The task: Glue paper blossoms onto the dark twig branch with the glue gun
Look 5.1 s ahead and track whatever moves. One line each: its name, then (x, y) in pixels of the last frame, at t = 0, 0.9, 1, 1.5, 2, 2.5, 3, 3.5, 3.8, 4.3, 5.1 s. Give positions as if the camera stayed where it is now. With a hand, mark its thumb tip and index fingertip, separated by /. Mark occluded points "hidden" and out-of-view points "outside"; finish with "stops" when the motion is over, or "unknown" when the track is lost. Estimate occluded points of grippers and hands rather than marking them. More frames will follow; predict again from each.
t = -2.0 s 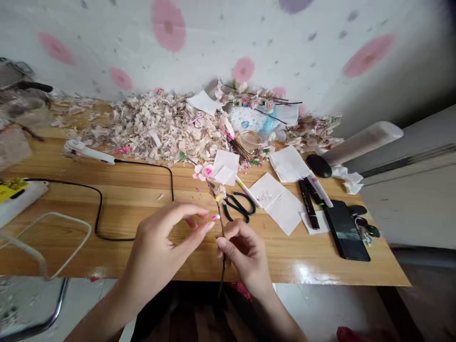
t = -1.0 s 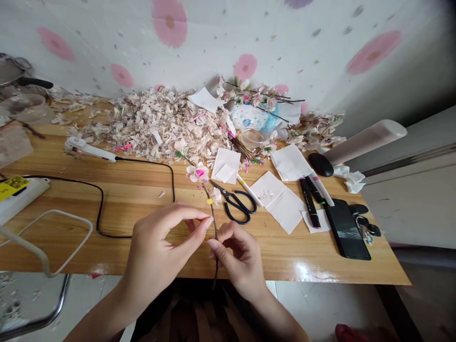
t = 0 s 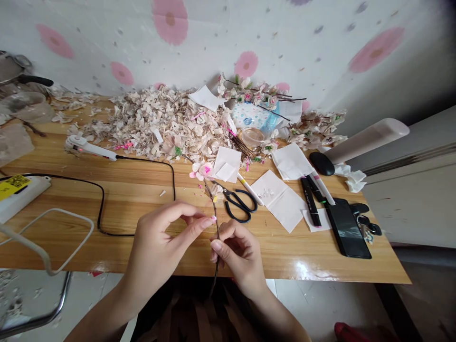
dark twig branch with blossoms: (215, 208) (211, 209) (211, 209) (210, 210) (205, 213) (201, 220) (203, 211) (295, 193) (293, 192) (287, 189) (287, 189)
left hand: (206, 217)/(203, 221) (205, 217)/(203, 227) (206, 219)/(202, 227) (203, 220)/(200, 226) (196, 225)/(200, 228) (195, 229)/(195, 233) (198, 222)/(197, 230) (184, 208)/(187, 218) (193, 208)/(193, 217) (191, 210)/(192, 220) (211, 217)/(205, 229)
right hand: (211, 241)/(220, 249) (210, 241)/(217, 249) (210, 241)/(217, 250) (211, 243)/(218, 252) (209, 243)/(215, 253) (206, 245)/(212, 256) (208, 242)/(215, 251) (290, 198)/(297, 210) (288, 194)/(291, 202) (280, 200)/(277, 198) (271, 196)/(266, 195)

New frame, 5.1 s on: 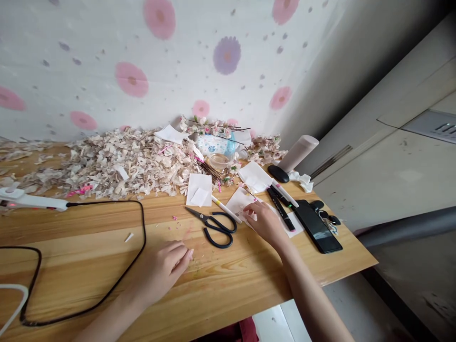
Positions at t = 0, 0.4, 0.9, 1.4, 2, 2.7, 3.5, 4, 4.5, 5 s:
white hot glue gun: (23, 199) (23, 199) (23, 199) (23, 199) (23, 199) (23, 199) (23, 199) (6, 199) (192, 226) (201, 236)
small white paper petal: hidden hidden (222, 219) (180, 239) (180, 234) (182, 234) (83, 270) (82, 275) (127, 260) (155, 250)
left hand: (190, 252)/(185, 270) (191, 253)/(186, 268) (186, 247)/(190, 249) (175, 238)/(180, 235) (177, 237)/(176, 233) (180, 237)/(182, 235) (81, 275)/(84, 270) (80, 278)/(84, 274) (125, 263)/(126, 258) (152, 252)/(150, 252)
right hand: (247, 213)/(243, 213) (246, 212)/(243, 214) (223, 216)/(224, 223) (181, 238)/(180, 245) (180, 236)/(180, 240) (182, 238)/(183, 240) (70, 211)/(68, 203) (38, 218)/(42, 214) (198, 251)/(206, 251) (208, 251)/(208, 244)

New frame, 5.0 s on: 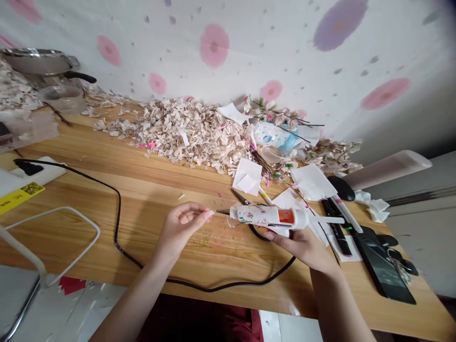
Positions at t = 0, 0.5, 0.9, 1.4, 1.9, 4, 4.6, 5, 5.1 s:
dark twig branch with blossoms: (309, 206) (309, 206) (309, 206) (309, 206) (309, 206) (309, 206) (309, 206) (309, 206) (316, 219)
white hot glue gun: (265, 217) (260, 221) (262, 220) (261, 220) (261, 220) (110, 144) (119, 145) stops
small white paper petal: (213, 213) (211, 216) (211, 214) (211, 214) (211, 214) (139, 217) (159, 224) (224, 237) (230, 241)
left hand: (212, 213)/(207, 212) (212, 216)/(208, 214) (211, 214)/(207, 214) (212, 214)/(208, 214) (212, 214)/(208, 214) (137, 219)/(134, 217) (157, 225)/(153, 222) (222, 239)/(217, 237) (228, 241)/(223, 240)
right hand: (263, 234)/(260, 228) (259, 236)/(254, 232) (259, 235)/(253, 229) (260, 236)/(253, 229) (260, 235)/(254, 227) (118, 156)/(114, 150) (239, 190)/(233, 190) (320, 225)/(321, 227) (320, 224)/(321, 225)

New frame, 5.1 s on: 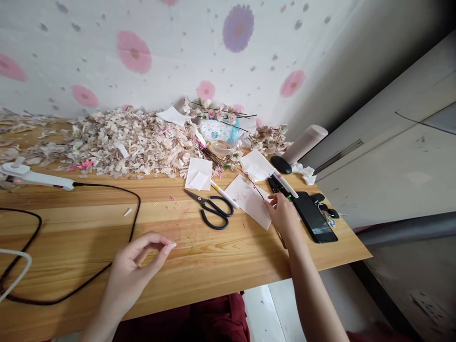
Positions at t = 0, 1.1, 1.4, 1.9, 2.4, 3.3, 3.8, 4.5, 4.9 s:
dark twig branch with blossoms: (263, 199) (214, 213) (206, 214) (203, 217) (203, 219) (198, 216) (195, 214) (179, 227) (177, 227)
small white paper petal: (175, 245) (200, 230) (194, 231) (193, 234) (193, 237) (193, 236) hidden hidden hidden
left hand: (171, 246)/(167, 246) (196, 230)/(195, 232) (189, 231)/(188, 234) (187, 235)/(186, 239) (187, 241)/(187, 241) (184, 242)/(188, 238) (179, 245)/(184, 237) (175, 242)/(179, 236) (174, 243)/(179, 238)
right hand: (265, 202)/(267, 202) (204, 257)/(208, 263) (197, 260)/(200, 266) (197, 261)/(199, 267) (198, 262)/(201, 268) (200, 259)/(199, 267) (198, 260)/(200, 267) (187, 271)/(198, 275) (185, 272)/(195, 276)

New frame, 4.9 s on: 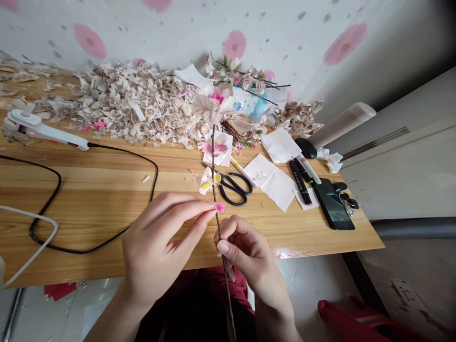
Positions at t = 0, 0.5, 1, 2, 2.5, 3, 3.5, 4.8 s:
dark twig branch with blossoms: (214, 194) (212, 193) (292, 184) (280, 180) stops
white hot glue gun: (39, 128) (39, 128) (39, 128) (39, 128) (39, 128) (39, 128) (39, 128) outside
small white paper petal: hidden hidden hidden hidden (212, 215) (190, 217) (184, 217) (111, 210)
left hand: (205, 210)/(214, 206) (202, 213)/(214, 206) (177, 213)/(181, 210) (179, 215)/(182, 214) (205, 224)/(212, 216) (186, 221)/(189, 216) (180, 225)/(183, 223) (107, 214)/(112, 217)
right hand: (217, 240)/(224, 245) (216, 238)/(223, 245) (295, 194)/(297, 198) (267, 175)/(264, 178) (220, 220)/(214, 218) (198, 222)/(187, 220) (191, 219)/(189, 223) (75, 135)/(79, 143)

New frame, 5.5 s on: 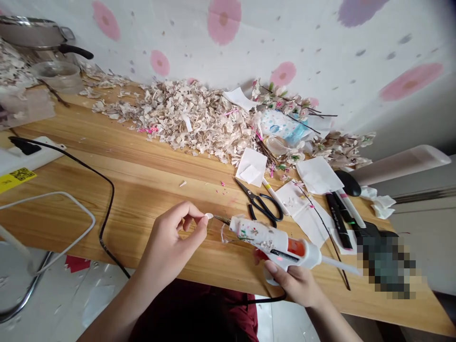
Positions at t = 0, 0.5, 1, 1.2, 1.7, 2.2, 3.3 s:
white hot glue gun: (271, 243) (273, 246) (273, 248) (273, 249) (269, 243) (179, 116) (115, 130)
small white paper petal: (209, 217) (213, 220) (211, 220) (211, 219) (209, 221) (138, 283) (170, 241)
left hand: (204, 217)/(199, 229) (208, 221)/(205, 232) (206, 221)/(203, 233) (206, 220)/(203, 232) (205, 222)/(200, 234) (134, 268)/(128, 288) (166, 240)/(159, 251)
right hand: (261, 258)/(249, 258) (268, 264)/(247, 251) (266, 267)/(254, 267) (267, 266)/(258, 272) (261, 262)/(251, 251) (169, 138)/(183, 141) (249, 191)/(243, 191)

